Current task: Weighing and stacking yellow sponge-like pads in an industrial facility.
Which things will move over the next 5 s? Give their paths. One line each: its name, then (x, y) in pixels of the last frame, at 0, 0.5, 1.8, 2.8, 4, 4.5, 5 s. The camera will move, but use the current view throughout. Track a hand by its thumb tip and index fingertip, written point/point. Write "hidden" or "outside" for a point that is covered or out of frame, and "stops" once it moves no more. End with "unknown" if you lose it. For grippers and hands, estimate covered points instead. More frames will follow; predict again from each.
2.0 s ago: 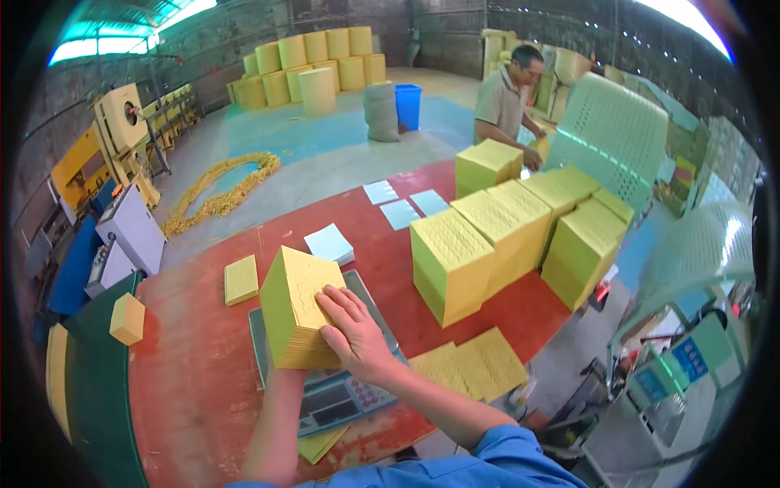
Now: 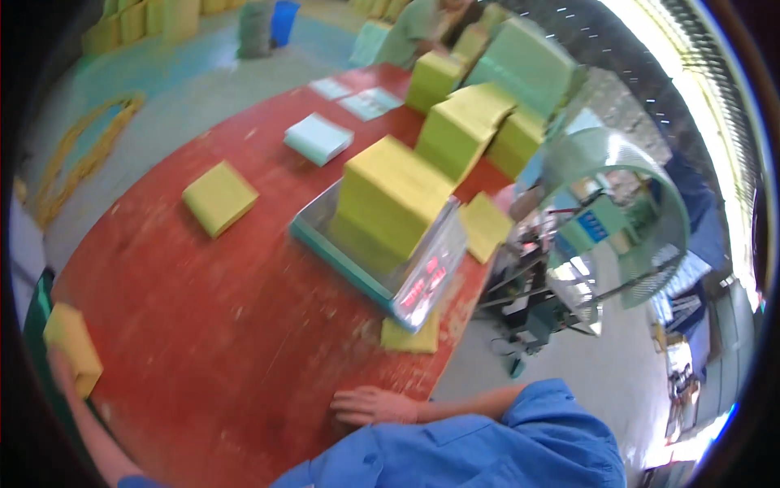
stack of yellow pads: hidden (344, 403) (401, 462) (438, 142) (432, 163) stops
right hand: (360, 433)/(339, 418) (368, 388)/(360, 371) (416, 442)/(386, 427) (408, 141)/(387, 153) (450, 183)/(436, 183) (459, 284)/(457, 281) (457, 277)/(455, 276)

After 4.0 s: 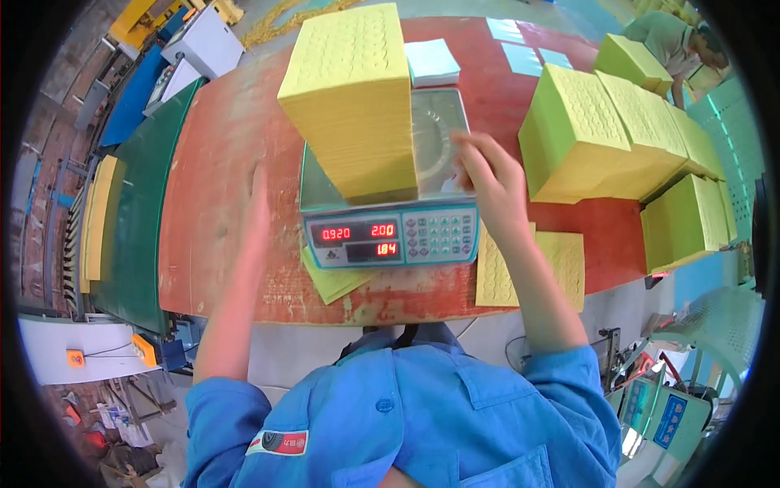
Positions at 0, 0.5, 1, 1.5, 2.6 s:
stack of yellow pads: (372, 168) (372, 168) (372, 168) (372, 168) (383, 186)
stack of yellow pads: (350, 85) (350, 85) (350, 85) (350, 85) (360, 102)
left hand: (258, 173)/(257, 163) (221, 281)/(207, 268) (218, 280)/(205, 268) (221, 276)/(211, 265) (312, 85)/(328, 102)
right hand: (464, 156)/(453, 148) (432, 291)/(429, 285) (436, 283)/(435, 279) (434, 283)/(435, 277) (405, 92)/(387, 102)

